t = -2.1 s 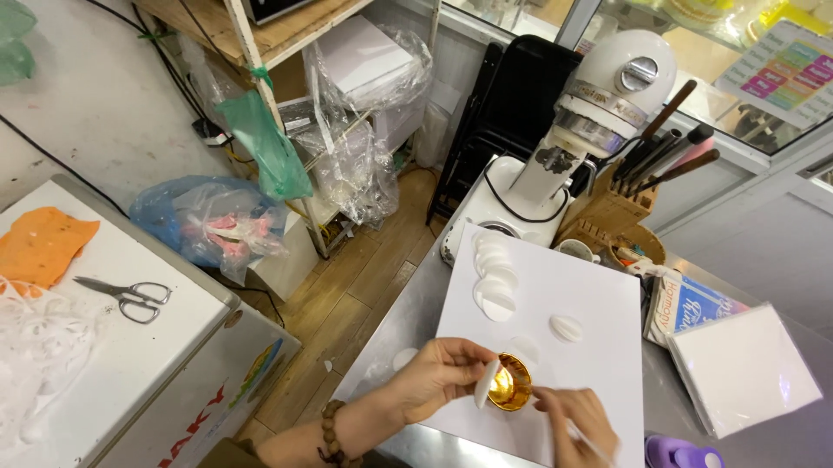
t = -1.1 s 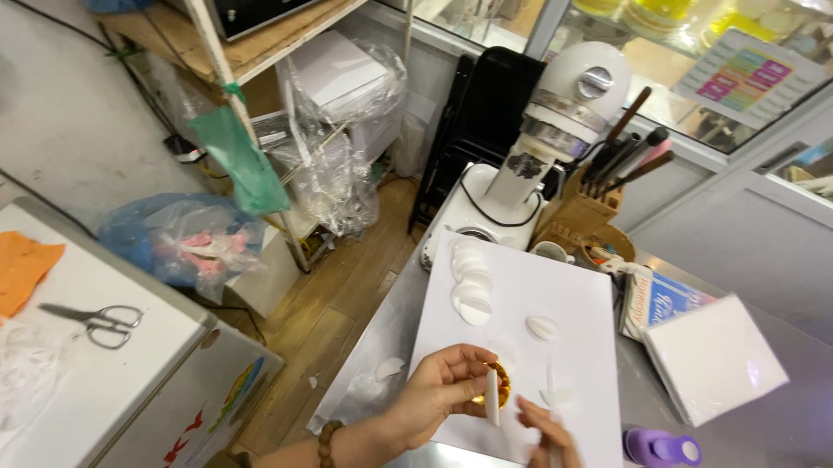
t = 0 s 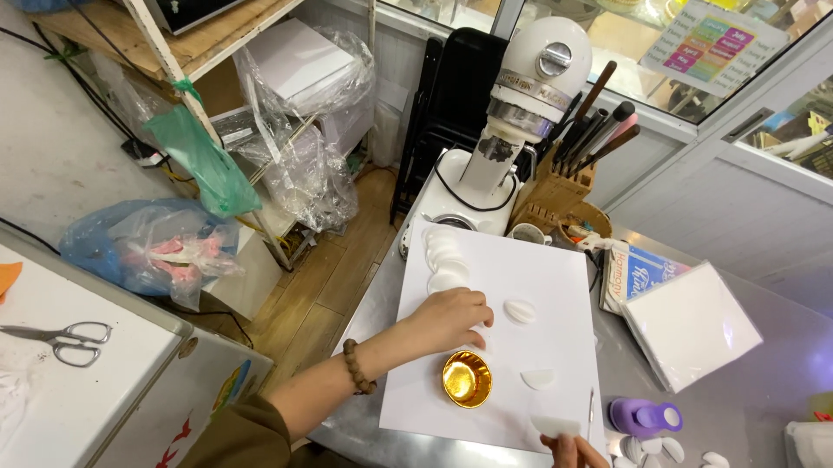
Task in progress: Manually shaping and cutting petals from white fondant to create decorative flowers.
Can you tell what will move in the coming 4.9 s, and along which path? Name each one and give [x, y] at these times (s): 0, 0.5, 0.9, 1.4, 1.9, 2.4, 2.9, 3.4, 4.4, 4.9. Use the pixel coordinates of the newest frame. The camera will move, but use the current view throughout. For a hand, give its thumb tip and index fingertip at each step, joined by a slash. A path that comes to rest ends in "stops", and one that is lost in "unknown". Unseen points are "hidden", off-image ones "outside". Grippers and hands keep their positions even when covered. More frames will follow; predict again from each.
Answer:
thin white brush: [590, 426] [568, 391] [567, 390] [563, 390] [561, 385] [518, 381] [557, 391] [527, 409] outside hidden
layered white fondant petal: [556, 426] [528, 376] [521, 367] [533, 360] [517, 373] [513, 384] [510, 395] [504, 429] outside hidden
thin white fondant petal: [476, 337] [516, 350] [520, 359] hidden hidden hidden hidden hidden hidden hidden
left hand: [482, 347]/[483, 328] [508, 344]/[495, 345] [513, 356]/[500, 359] [521, 372]/[524, 354] [516, 367]/[520, 345] [491, 402]/[487, 391] [496, 395]/[518, 373] outside/[511, 411] outside outside
right hand: [565, 433]/[557, 433] [539, 386]/[545, 386] [532, 374]/[540, 372] [531, 374]/[539, 371] [528, 382]/[535, 376] [490, 407]/[488, 387] [512, 399]/[533, 399] [512, 434]/[523, 430] outside unknown

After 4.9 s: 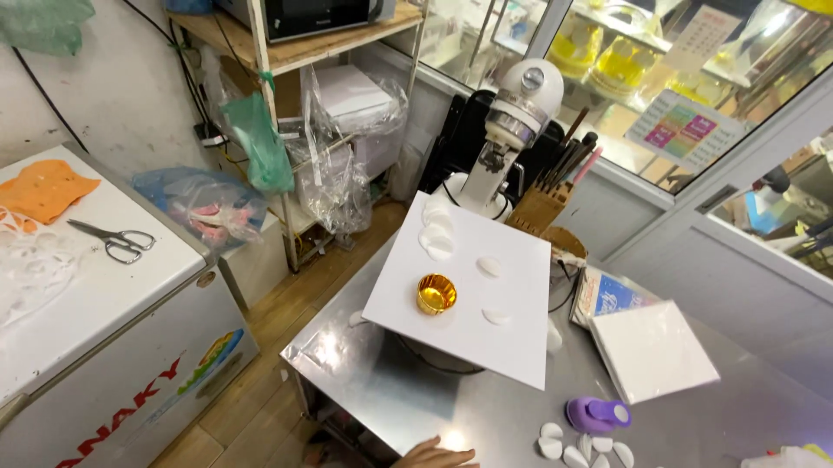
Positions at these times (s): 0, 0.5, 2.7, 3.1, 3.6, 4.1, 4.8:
thin white brush: hidden hidden [508, 374] [511, 330] [495, 326] [533, 346] [508, 333]
layered white fondant petal: hidden hidden [490, 376] [495, 325] [498, 338] [501, 351] [480, 335]
thin white fondant petal: hidden hidden [456, 263] [496, 322] hidden hidden hidden
left hand: outside/[470, 456] [416, 437]/[425, 418] [457, 263]/[458, 255] [490, 295]/[498, 289] [489, 300]/[501, 295] [489, 321]/[497, 304] [471, 324]/[470, 301]

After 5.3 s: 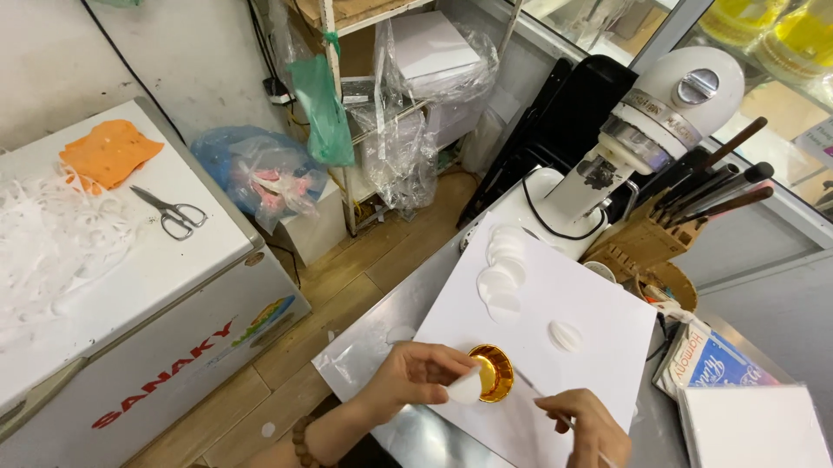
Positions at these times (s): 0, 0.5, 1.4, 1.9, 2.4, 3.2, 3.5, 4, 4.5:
thin white brush: [557, 409] [556, 418] outside outside outside [585, 459] [523, 429] [538, 407] [543, 426]
layered white fondant petal: [465, 386] [469, 390] [487, 408] [508, 426] [530, 446] [518, 456] [474, 434] [465, 390] [484, 396]
folded white fondant petal: [562, 405] [562, 405] [562, 405] [561, 446] [529, 448] hidden hidden hidden hidden
left hand: [448, 399]/[463, 375] [452, 384]/[467, 374] [473, 412]/[490, 388] [493, 428]/[508, 405] [510, 467]/[527, 434] [511, 450]/[504, 437] [481, 440]/[484, 426] [457, 377]/[458, 376] [474, 379]/[476, 379]
right hand: [558, 400]/[539, 402] [558, 422]/[553, 418] [598, 448]/[605, 427] [575, 454]/[579, 442] outside/[541, 457] [515, 465]/[523, 448] [485, 445]/[493, 425] [522, 371]/[506, 388] [555, 445]/[546, 425]

